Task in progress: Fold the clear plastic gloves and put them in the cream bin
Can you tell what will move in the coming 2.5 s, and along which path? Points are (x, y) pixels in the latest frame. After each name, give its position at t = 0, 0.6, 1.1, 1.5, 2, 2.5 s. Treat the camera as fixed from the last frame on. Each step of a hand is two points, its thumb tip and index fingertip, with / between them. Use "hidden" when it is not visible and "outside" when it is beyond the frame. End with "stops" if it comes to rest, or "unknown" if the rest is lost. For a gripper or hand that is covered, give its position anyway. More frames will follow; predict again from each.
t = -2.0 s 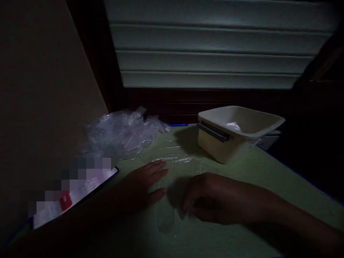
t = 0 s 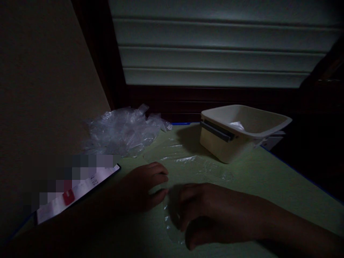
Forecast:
left hand: (164, 190)/(169, 187) (167, 190)/(170, 187) (158, 200)/(172, 192) (168, 192)/(170, 196) (168, 194)/(169, 198) (169, 191)/(169, 194)
right hand: (190, 250)/(183, 243) (182, 230)/(179, 239) (181, 193)/(186, 195) (181, 175)/(184, 178) (180, 183)/(180, 174) (182, 178)/(179, 169)

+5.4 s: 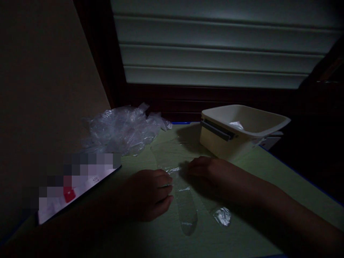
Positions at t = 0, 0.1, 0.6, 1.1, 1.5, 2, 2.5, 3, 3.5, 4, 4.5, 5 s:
clear plastic glove: (182, 178) (181, 178) (181, 178) (181, 179) (180, 181) (181, 189) (177, 183) (176, 183) (177, 181) (179, 181) (179, 181) (176, 183)
left hand: (171, 195)/(171, 198) (171, 195)/(171, 198) (171, 196)/(170, 198) (168, 198)/(169, 197) (172, 196)/(170, 194) (172, 193)/(167, 196) (171, 196)/(168, 198) (172, 197)/(166, 201) (171, 196)/(166, 199) (170, 198)/(161, 201) (171, 199)/(166, 199) (172, 205)/(164, 202)

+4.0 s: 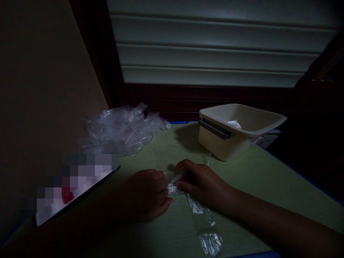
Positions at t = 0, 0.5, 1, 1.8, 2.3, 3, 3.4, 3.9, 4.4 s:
clear plastic glove: (177, 180) (178, 181) (175, 182) (173, 183) (177, 184) (179, 187) stops
left hand: (169, 197)/(160, 200) (170, 199)/(165, 198) (171, 204)/(163, 201) (171, 204)/(164, 202) (171, 204)/(164, 201) (173, 195)/(171, 195) (179, 207)/(175, 210) (177, 209)/(169, 211) (176, 206)/(172, 209)
right hand: (177, 184)/(174, 171) (182, 180)/(175, 167) (179, 182)/(177, 185) (178, 191)/(172, 191) (181, 183)/(177, 185) (179, 183)/(172, 179) (180, 182)/(170, 176) (183, 184)/(171, 180) (204, 237)/(191, 224)

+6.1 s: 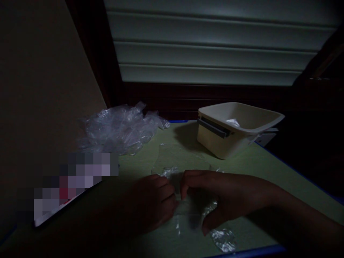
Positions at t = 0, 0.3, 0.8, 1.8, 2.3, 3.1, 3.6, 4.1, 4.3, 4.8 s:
left hand: (175, 205)/(171, 207) (175, 204)/(172, 204) (177, 206)/(167, 208) (177, 209)/(176, 204) (178, 209)/(175, 209) (180, 213)/(177, 208) (180, 212)/(180, 204) (179, 212)/(179, 205) (178, 212)/(177, 206) (178, 211)/(176, 206)
right hand: (202, 232)/(182, 204) (188, 204)/(184, 204) (184, 190)/(179, 183) (191, 213)/(190, 215) (186, 190)/(192, 192) (189, 183)/(185, 170) (189, 173)/(191, 177) (186, 179)/(188, 182) (188, 173)/(190, 178) (183, 181)/(174, 182)

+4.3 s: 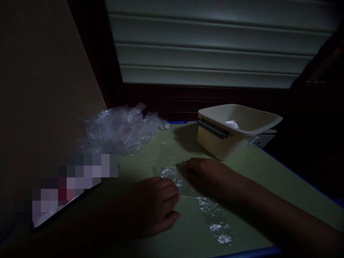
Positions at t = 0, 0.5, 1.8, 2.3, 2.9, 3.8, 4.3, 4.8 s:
clear plastic glove: (184, 181) (181, 183) (180, 186) (181, 186) (181, 185) (180, 181) (180, 179) (178, 177)
left hand: (178, 213)/(176, 207) (177, 212)/(176, 207) (177, 214)/(171, 214) (176, 214)/(170, 215) (177, 210)/(176, 213) (177, 210)/(172, 213) stops
right hand: (187, 174)/(190, 179) (183, 182)/(173, 183) (186, 184)/(186, 190) (195, 219)/(193, 218) (193, 203)/(193, 206) (189, 197)/(191, 205) (184, 191)/(189, 200) (184, 189)/(186, 188)

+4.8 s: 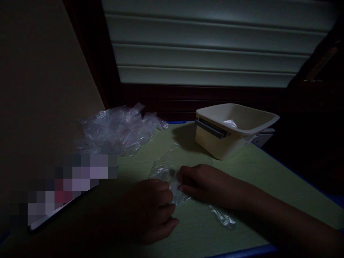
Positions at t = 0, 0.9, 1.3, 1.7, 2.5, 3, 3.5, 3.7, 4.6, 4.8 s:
left hand: (177, 219)/(171, 215) (175, 219)/(173, 211) (176, 212)/(171, 209) (165, 186)/(159, 193) (170, 193)/(167, 196) (173, 205)/(169, 206) stops
right hand: (182, 189)/(184, 188) (182, 185)/(183, 187) (183, 196)/(178, 199) (184, 197)/(179, 199) (189, 172)/(189, 178) (189, 195)/(186, 199) (205, 225)/(189, 214) (204, 210)/(189, 212) (183, 187)/(192, 195) (183, 187)/(190, 192)

